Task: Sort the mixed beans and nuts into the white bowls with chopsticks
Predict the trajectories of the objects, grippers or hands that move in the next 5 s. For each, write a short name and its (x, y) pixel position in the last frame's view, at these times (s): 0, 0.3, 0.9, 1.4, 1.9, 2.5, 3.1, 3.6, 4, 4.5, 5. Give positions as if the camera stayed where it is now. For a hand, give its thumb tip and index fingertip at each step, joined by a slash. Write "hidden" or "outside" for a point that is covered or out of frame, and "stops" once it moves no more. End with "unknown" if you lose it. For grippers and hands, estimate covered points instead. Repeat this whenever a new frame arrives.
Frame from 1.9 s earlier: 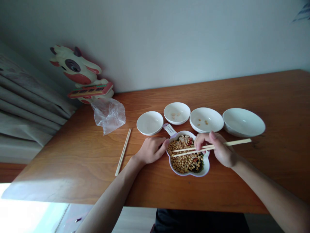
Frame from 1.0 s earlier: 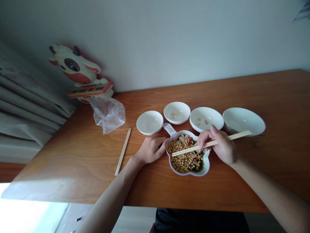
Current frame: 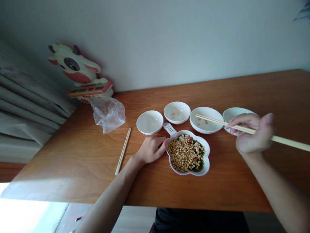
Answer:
pair of wooden chopsticks: (251, 131) (232, 135) (217, 143) (217, 142) (219, 143) (216, 143) (217, 142) (235, 132) (235, 119) (235, 120) (240, 134)
small pale nut kernel: hidden hidden hidden hidden hidden hidden (177, 150) (186, 127) (192, 111) hidden hidden
right hand: (270, 113)/(232, 126) (251, 115)/(218, 137) (216, 128)/(202, 149) (217, 126)/(203, 148) (229, 125)/(205, 148) (218, 129)/(202, 150) (220, 125)/(205, 148) (253, 113)/(223, 130) (259, 104)/(228, 117) (257, 103)/(223, 114) (259, 115)/(224, 133)

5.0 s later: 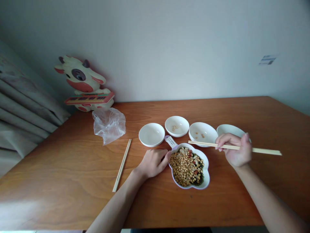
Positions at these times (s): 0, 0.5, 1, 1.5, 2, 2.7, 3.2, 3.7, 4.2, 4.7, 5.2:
pair of wooden chopsticks: (233, 148) (233, 149) (221, 143) (220, 147) (219, 148) (219, 149) (222, 148) (227, 147) (226, 157) (224, 154) (232, 148)
small pale nut kernel: hidden hidden hidden hidden hidden hidden hidden hidden hidden (182, 151) (187, 136)
right hand: (246, 132)/(220, 147) (246, 135)/(220, 151) (228, 129)/(209, 148) (222, 134)/(208, 152) (222, 133)/(207, 152) (219, 136)/(207, 154) (227, 133)/(211, 152) (234, 134)/(213, 151) (221, 149)/(208, 161) (220, 143)/(208, 158) (243, 137)/(218, 148)

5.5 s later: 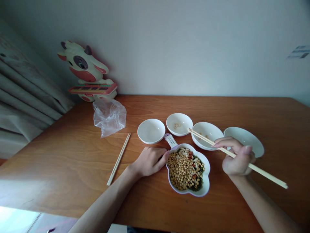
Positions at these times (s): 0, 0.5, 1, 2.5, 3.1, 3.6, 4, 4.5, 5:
pair of wooden chopsticks: (233, 155) (233, 155) (245, 161) (249, 170) (250, 170) (246, 167) (243, 164) (243, 168) (238, 165)
right hand: (248, 149)/(216, 150) (240, 146)/(213, 149) (257, 152)/(224, 162) (244, 162)/(225, 168) (249, 161)/(224, 168) (246, 159)/(222, 166) (245, 157)/(221, 163) (238, 161)/(220, 167) (228, 153)/(216, 164)

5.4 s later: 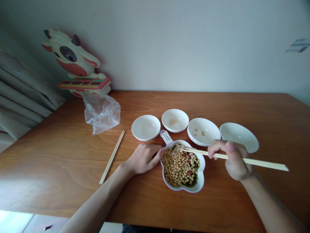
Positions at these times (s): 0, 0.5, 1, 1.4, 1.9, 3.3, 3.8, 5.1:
pair of wooden chopsticks: (234, 159) (240, 155) (224, 150) (230, 156) (235, 159) (220, 160) (224, 159) (224, 173)
small pale nut kernel: (184, 149) (183, 139) (182, 126) hidden hidden hidden hidden hidden
right hand: (227, 144)/(211, 159) (254, 141)/(220, 154) (237, 143)/(207, 144) (242, 140)/(212, 155) (246, 146)/(216, 163) (221, 145)/(204, 163) (231, 142)/(207, 161) (220, 172)/(203, 172)

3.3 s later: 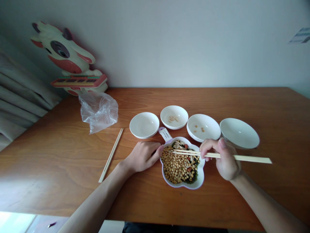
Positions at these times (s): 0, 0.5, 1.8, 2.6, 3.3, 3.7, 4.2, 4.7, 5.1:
pair of wooden chopsticks: (221, 156) (225, 155) (224, 170) (230, 177) (228, 149) (232, 155) stops
purple flower-shaped bowl with handle: (182, 163) (182, 163) (182, 163) (182, 163) (182, 163) (185, 169) (184, 169) (179, 158) (174, 159)
left hand: (163, 149)/(156, 157) (163, 148)/(156, 157) (164, 148)/(157, 157) (163, 148)/(157, 157) (163, 148)/(157, 157) (165, 161)/(158, 162) (169, 190)/(177, 148) (172, 182)/(155, 162) (154, 146)/(148, 162)
right hand: (222, 141)/(204, 160) (232, 138)/(207, 158) (221, 169)/(203, 169) (227, 173)/(203, 173) (239, 139)/(213, 141) (241, 140)/(213, 151) (243, 139)/(216, 150) (237, 139)/(215, 149) (237, 139)/(214, 150)

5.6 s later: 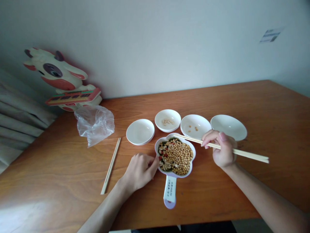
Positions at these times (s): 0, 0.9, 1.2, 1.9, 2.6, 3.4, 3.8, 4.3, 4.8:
purple flower-shaped bowl with handle: (175, 156) (174, 156) (172, 155) (170, 152) stops
left hand: (160, 157)/(151, 174) (156, 155)/(154, 150) (158, 156)/(150, 161) (153, 153)/(148, 170) (151, 149)/(146, 160) (153, 151)/(147, 162) stops
right hand: (221, 134)/(204, 146) (221, 135)/(203, 147) (221, 134)/(204, 147) (219, 135)/(203, 148) (221, 133)/(202, 150) (227, 133)/(206, 150) (219, 137)/(203, 151) (216, 136)/(203, 152) (219, 135)/(203, 151)

